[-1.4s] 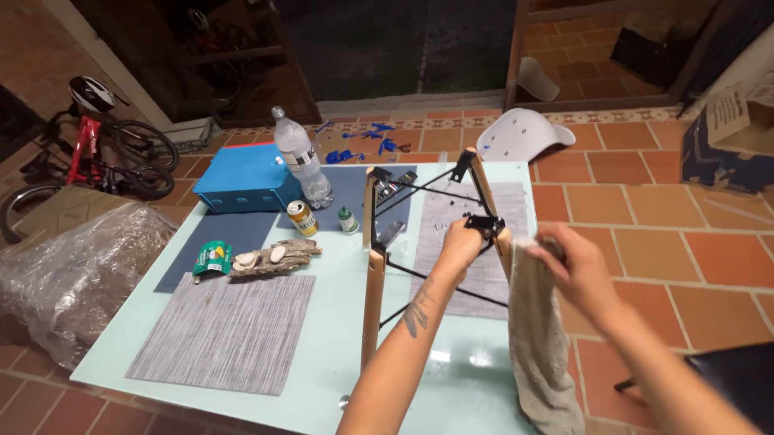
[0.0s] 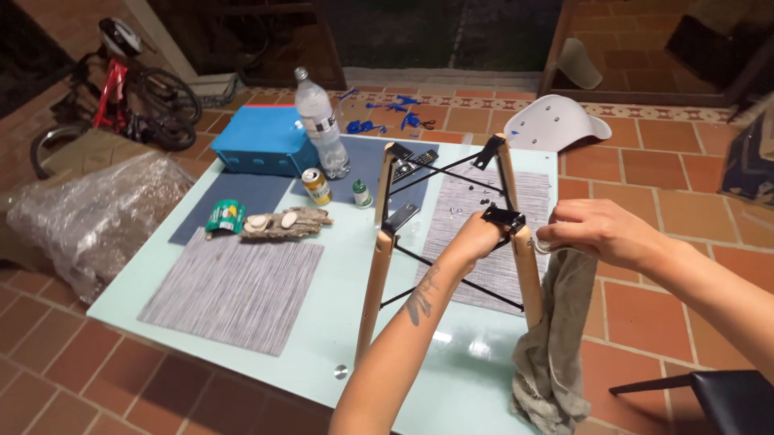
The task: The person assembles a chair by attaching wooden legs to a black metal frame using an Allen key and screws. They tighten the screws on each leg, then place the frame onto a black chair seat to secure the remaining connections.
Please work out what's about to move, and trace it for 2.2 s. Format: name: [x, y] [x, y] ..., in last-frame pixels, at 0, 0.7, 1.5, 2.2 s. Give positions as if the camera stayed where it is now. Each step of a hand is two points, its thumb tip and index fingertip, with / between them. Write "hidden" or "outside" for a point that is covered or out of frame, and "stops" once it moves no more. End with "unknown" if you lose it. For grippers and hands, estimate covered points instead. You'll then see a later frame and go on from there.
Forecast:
grey cloth rag: [556, 344] [536, 340] [514, 337] [518, 338]
left hand: [521, 216]/[522, 219] [511, 215]/[512, 223] [498, 216]/[494, 227] [499, 227]/[497, 229]
right hand: [547, 244]/[545, 234] [546, 230]/[526, 230] [520, 229]/[515, 225] [506, 244]/[527, 225]

